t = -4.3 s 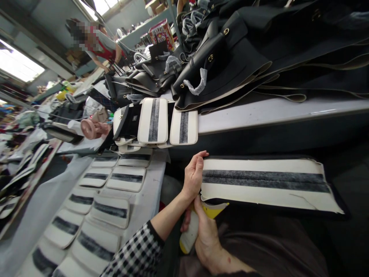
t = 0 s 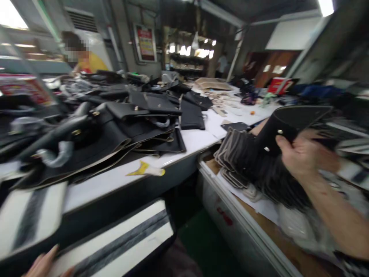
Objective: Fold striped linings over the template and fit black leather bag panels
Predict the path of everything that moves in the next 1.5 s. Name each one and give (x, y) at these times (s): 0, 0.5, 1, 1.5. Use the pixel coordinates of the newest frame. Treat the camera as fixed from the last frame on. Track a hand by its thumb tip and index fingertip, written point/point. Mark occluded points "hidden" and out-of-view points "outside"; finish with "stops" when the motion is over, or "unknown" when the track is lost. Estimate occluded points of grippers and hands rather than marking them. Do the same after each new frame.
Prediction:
black studded leather panel: (287, 132) outside outside outside
long striped lining with black edging: hidden (117, 233) (117, 233) (116, 247)
right hand: (275, 138)/(274, 143) (153, 232)/(147, 229) (162, 208)/(162, 211) (156, 200)/(157, 196)

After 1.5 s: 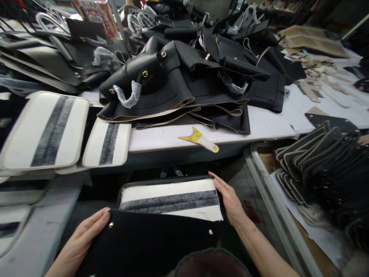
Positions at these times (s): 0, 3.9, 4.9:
black studded leather panel: (153, 245) (178, 228) (178, 214)
left hand: (117, 218)/(113, 211) (93, 234)/(112, 218) (120, 197)/(124, 186)
right hand: (215, 181)/(210, 174) (234, 204)/(230, 198) unknown

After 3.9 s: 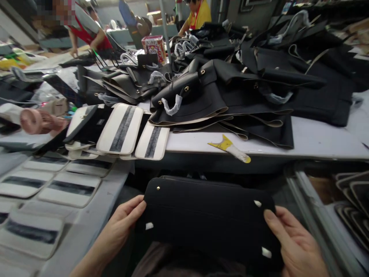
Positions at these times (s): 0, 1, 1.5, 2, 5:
black studded leather panel: (206, 222) (205, 212) (202, 210) (200, 209) (200, 203)
left hand: (145, 203)/(155, 198) (161, 184)/(162, 177) (158, 183)/(160, 177) (160, 184)/(161, 177) (163, 180)/(166, 170)

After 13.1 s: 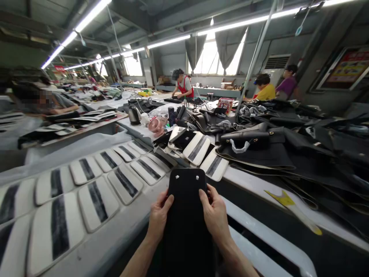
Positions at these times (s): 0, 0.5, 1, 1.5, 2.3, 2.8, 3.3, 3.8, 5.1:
black studded leather panel: (187, 229) (196, 235) (203, 238) (203, 235) (199, 238) (197, 250) (201, 249) outside (196, 236)
long striped lining with black edging: hidden hidden hidden hidden hidden (220, 214) (217, 201) (208, 221) hidden
left hand: (172, 196)/(173, 188) (184, 196)/(184, 196) (189, 195)/(191, 189) (193, 180)/(203, 184) (210, 195)/(214, 186) (214, 200)/(217, 191) (214, 205)/(213, 187) (209, 201)/(207, 187) (196, 185)/(205, 182)
right hand: (201, 190)/(201, 183) (212, 198)/(209, 197) (220, 204)/(218, 200) (215, 196)/(217, 182) (211, 205)/(206, 204) (213, 247)/(201, 237) (221, 223)/(210, 213) outside (208, 191)/(209, 191)

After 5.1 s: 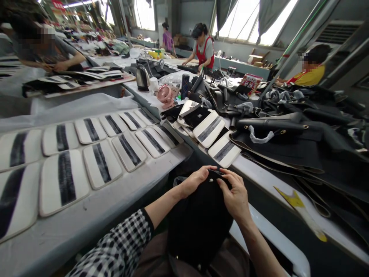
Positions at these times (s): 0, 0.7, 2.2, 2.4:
black studded leather panel: (199, 222) (204, 221) (210, 220) (208, 221)
left hand: (208, 171)/(217, 169) (218, 185)/(219, 169) (216, 178)/(211, 173) (208, 183)/(204, 170)
right hand: (219, 179)/(219, 180) (221, 178)/(220, 177) (232, 192)/(231, 191) (225, 199)/(224, 195)

